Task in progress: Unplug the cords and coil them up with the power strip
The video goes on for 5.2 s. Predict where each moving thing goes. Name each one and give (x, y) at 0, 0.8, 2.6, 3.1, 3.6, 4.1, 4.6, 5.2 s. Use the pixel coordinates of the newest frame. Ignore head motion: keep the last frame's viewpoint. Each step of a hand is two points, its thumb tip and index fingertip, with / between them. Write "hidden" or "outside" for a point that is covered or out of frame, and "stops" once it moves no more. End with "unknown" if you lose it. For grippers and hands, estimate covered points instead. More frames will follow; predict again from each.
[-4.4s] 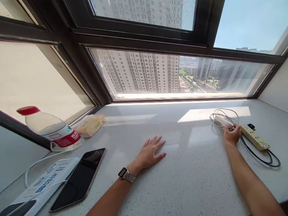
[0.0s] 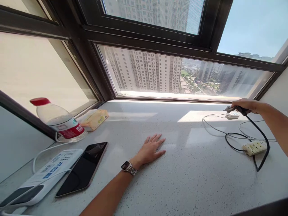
yellowed power strip with black cord: (255, 148) (254, 146) hidden (239, 135) (239, 132) (239, 127) (234, 127) (234, 128)
left hand: (166, 150)/(165, 139) (191, 132)/(196, 118) unknown
right hand: (228, 105)/(233, 109) (187, 124)/(184, 122) (187, 141)/(189, 142) (243, 124)/(244, 124) unknown

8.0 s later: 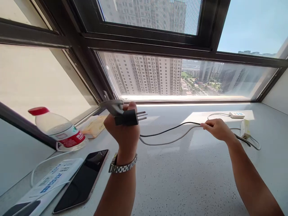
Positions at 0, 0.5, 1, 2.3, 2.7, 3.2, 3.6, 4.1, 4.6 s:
yellowed power strip with black cord: (245, 128) (245, 131) (245, 131) (245, 132) (242, 137) (241, 139) (240, 139) (219, 145) (216, 143)
left hand: (133, 104)/(132, 113) (149, 105)/(141, 118) (99, 105)/(93, 123) (84, 125)/(89, 147) (195, 135)/(189, 139) (201, 140)/(195, 142) (199, 140)/(193, 142) (156, 114)/(153, 118) (131, 100)/(127, 113)
right hand: (201, 124)/(206, 131) (199, 125)/(201, 130) (204, 125)/(207, 133) (198, 121)/(202, 130) (201, 116)/(198, 121) (211, 117)/(194, 121) (210, 117)/(190, 116) (170, 154)/(172, 157) (179, 153)/(187, 155)

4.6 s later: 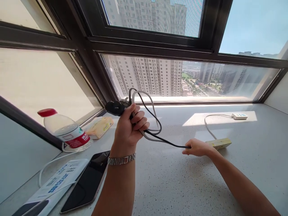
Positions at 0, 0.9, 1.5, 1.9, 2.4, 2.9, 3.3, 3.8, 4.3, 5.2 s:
yellowed power strip with black cord: (219, 144) (225, 143) (227, 141) (223, 143) (225, 141) (221, 142) (217, 144) (222, 156) (200, 166) (188, 163)
left hand: (135, 102)/(132, 114) (131, 102)/(135, 116) (201, 151)/(187, 155) (177, 116)/(177, 123) (182, 119)/(174, 122) (165, 108)/(157, 118) (137, 118)/(118, 139) (167, 132)/(159, 141) (192, 148)/(190, 153) (197, 144)/(196, 133)
right hand: (182, 154)/(189, 156) (187, 137)/(191, 142) (193, 126)/(195, 113) (216, 119)/(210, 125) (205, 116)/(204, 127) (186, 140)/(174, 137) (191, 157)/(194, 161) (194, 150)/(196, 151) (196, 124)/(198, 126) (202, 121)/(202, 125)

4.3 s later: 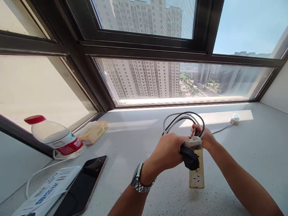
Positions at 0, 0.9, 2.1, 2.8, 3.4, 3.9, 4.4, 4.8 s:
yellowed power strip with black cord: (196, 169) (184, 166) (169, 147) (137, 156) (172, 169) (179, 174) (180, 174) (177, 169)
white power strip with gray cord: (235, 119) (234, 120) (236, 121) (235, 126) (220, 171) (211, 170) (210, 169) (216, 166)
left hand: (187, 150)/(185, 156) (193, 146)/(192, 135) (168, 118)/(168, 123) (143, 118)/(140, 124) (195, 143)/(189, 147) (197, 147)/(194, 146) (196, 146)/(193, 146) (194, 143)/(193, 144)
right hand: (192, 125)/(194, 127) (198, 122)/(198, 126) (184, 140)/(180, 141) (206, 134)/(215, 139) (205, 115)/(203, 117) (205, 122)/(199, 115) (200, 121)/(199, 121) (197, 119)/(189, 130)

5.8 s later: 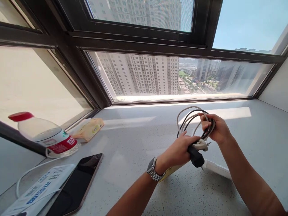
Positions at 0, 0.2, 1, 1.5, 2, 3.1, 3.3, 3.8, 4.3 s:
yellowed power strip with black cord: (169, 172) (176, 175) (186, 176) (185, 179) (186, 174) (168, 152) (172, 160) (168, 163) (170, 154)
white power strip with gray cord: (217, 169) (219, 168) (221, 172) (221, 171) (220, 164) (200, 143) (206, 157) (206, 159) (208, 163)
left hand: (197, 151)/(203, 149) (201, 151)/(208, 143) (206, 159)/(212, 144) (211, 161)/(215, 141) (204, 146)/(201, 145) (171, 124)/(169, 125) (173, 131)/(170, 130) (177, 138)/(177, 136) (171, 120)/(170, 121)
right hand: (204, 115)/(201, 113) (210, 112)/(208, 108) (220, 104)/(207, 107) (218, 103)/(205, 109) (214, 106)/(193, 116) (187, 136)/(183, 124) (185, 124)/(182, 126) (188, 121)/(190, 123) (200, 111)/(199, 120)

